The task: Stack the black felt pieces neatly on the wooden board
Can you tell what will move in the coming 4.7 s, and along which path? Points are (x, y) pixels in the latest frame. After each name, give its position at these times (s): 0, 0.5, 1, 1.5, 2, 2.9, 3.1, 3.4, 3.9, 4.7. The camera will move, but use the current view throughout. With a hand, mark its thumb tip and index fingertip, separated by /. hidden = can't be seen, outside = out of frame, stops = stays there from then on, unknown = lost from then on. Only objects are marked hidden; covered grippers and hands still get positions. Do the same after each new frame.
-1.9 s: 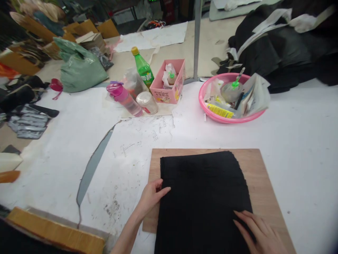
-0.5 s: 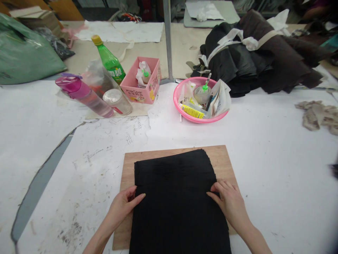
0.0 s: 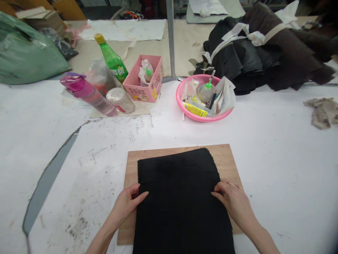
black felt piece: (180, 209) (182, 207) (183, 224) (183, 220) (184, 221) (183, 221) (184, 219) (182, 218) (182, 220) (183, 222)
left hand: (149, 192)/(149, 193) (147, 192)/(146, 193) (147, 192)/(143, 195) (158, 245)/(164, 234) outside (165, 250)/(165, 242) (164, 252)/(164, 244) outside/(165, 248) unknown
right hand: (212, 192)/(217, 193) (211, 189)/(216, 192) (220, 223)/(226, 219) outside outside (239, 247)/(231, 237) (252, 250)/(243, 236) outside outside outside

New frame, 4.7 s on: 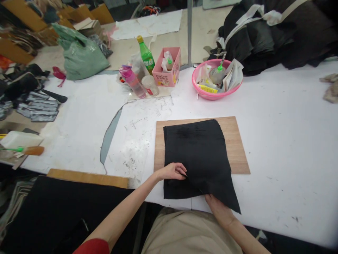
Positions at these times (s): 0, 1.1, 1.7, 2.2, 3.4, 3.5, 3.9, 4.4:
right hand: (211, 198)/(204, 196) (219, 155)/(216, 150) (249, 176)/(244, 169) (190, 179)/(184, 173) (198, 178)/(193, 171) (216, 177)/(214, 168) (243, 178)/(246, 169) (207, 173)/(204, 163)

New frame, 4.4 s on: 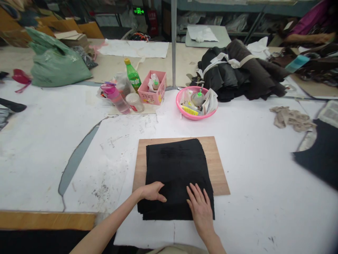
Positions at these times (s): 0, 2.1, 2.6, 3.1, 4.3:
black felt piece: (176, 181) (180, 182) (179, 177) (178, 172) (177, 170)
left hand: (165, 202)/(166, 198) (166, 213)/(166, 205) unknown

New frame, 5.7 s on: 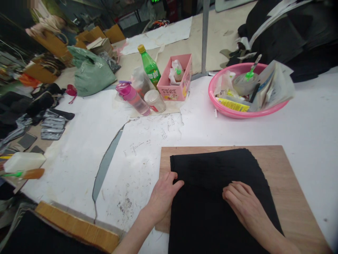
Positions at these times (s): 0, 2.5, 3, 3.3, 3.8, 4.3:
left hand: (175, 188)/(183, 184) (178, 188)/(171, 196) (178, 188)/(171, 197) (179, 190)/(171, 196) (189, 203)/(188, 191) (187, 202)/(188, 191)

